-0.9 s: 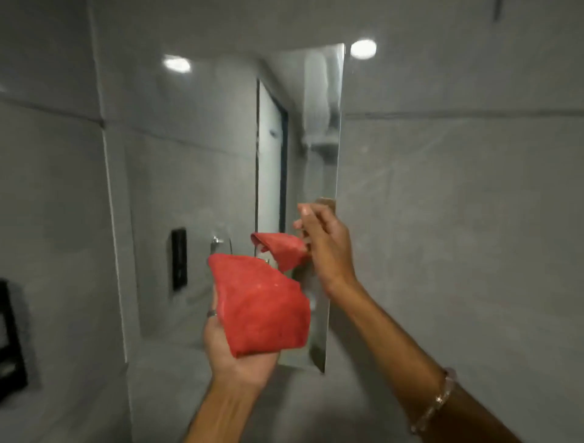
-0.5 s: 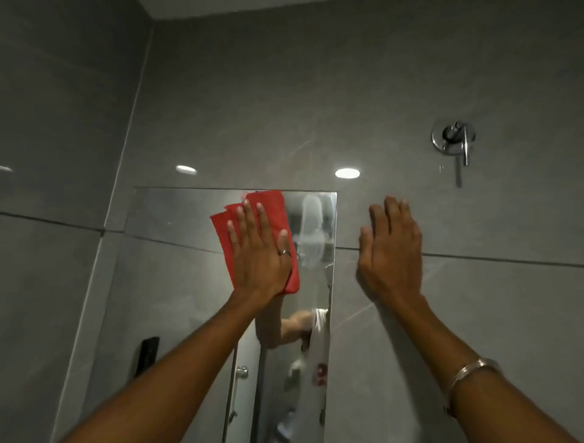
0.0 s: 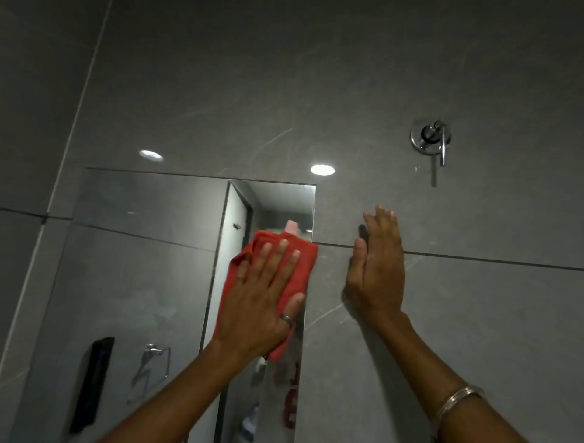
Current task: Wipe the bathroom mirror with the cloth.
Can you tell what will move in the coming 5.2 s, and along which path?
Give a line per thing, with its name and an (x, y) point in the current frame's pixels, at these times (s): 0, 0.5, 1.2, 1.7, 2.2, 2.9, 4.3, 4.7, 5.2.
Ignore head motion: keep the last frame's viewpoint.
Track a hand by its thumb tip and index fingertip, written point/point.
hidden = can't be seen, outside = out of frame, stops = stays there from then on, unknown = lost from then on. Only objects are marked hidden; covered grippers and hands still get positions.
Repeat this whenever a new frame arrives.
red cloth: (269, 288) (283, 230) outside (293, 214) (197, 203) (95, 288) outside (247, 371) (278, 201)
left hand: (301, 296)/(289, 252) (317, 227)/(298, 193) outside (324, 217)/(313, 180) (219, 209)/(217, 171) (119, 281)/(108, 248) outside (281, 363)/(256, 322) (312, 196)/(289, 163)
right hand: (361, 238)/(372, 212) (340, 253)/(356, 219) (330, 400)/(335, 356) (338, 249)/(345, 219) (242, 215)/(250, 182) (166, 260)/(173, 224) (320, 442)/(323, 388) (323, 354)/(327, 311) (326, 276)/(336, 239)

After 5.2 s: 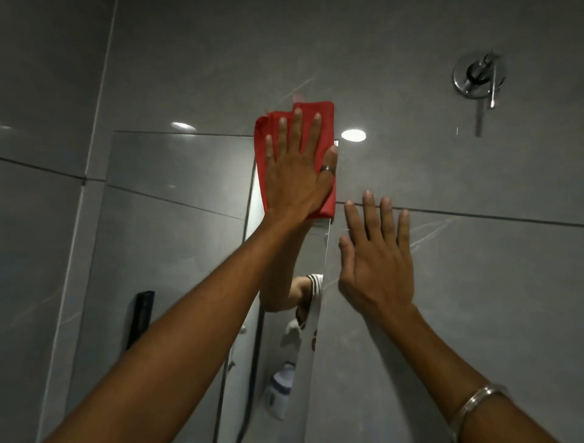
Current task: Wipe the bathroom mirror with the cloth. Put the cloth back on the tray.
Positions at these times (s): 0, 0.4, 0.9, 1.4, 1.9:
red cloth: (297, 159) (294, 304) (282, 404) (290, 245) outside
left hand: (333, 152)/(309, 116) (327, 305)/(310, 263) (317, 404)/(305, 356) (307, 256)/(304, 213) outside
right hand: (346, 236)/(357, 198) (357, 237)/(365, 200) (357, 241)/(364, 202) (365, 263)/(364, 234) outside

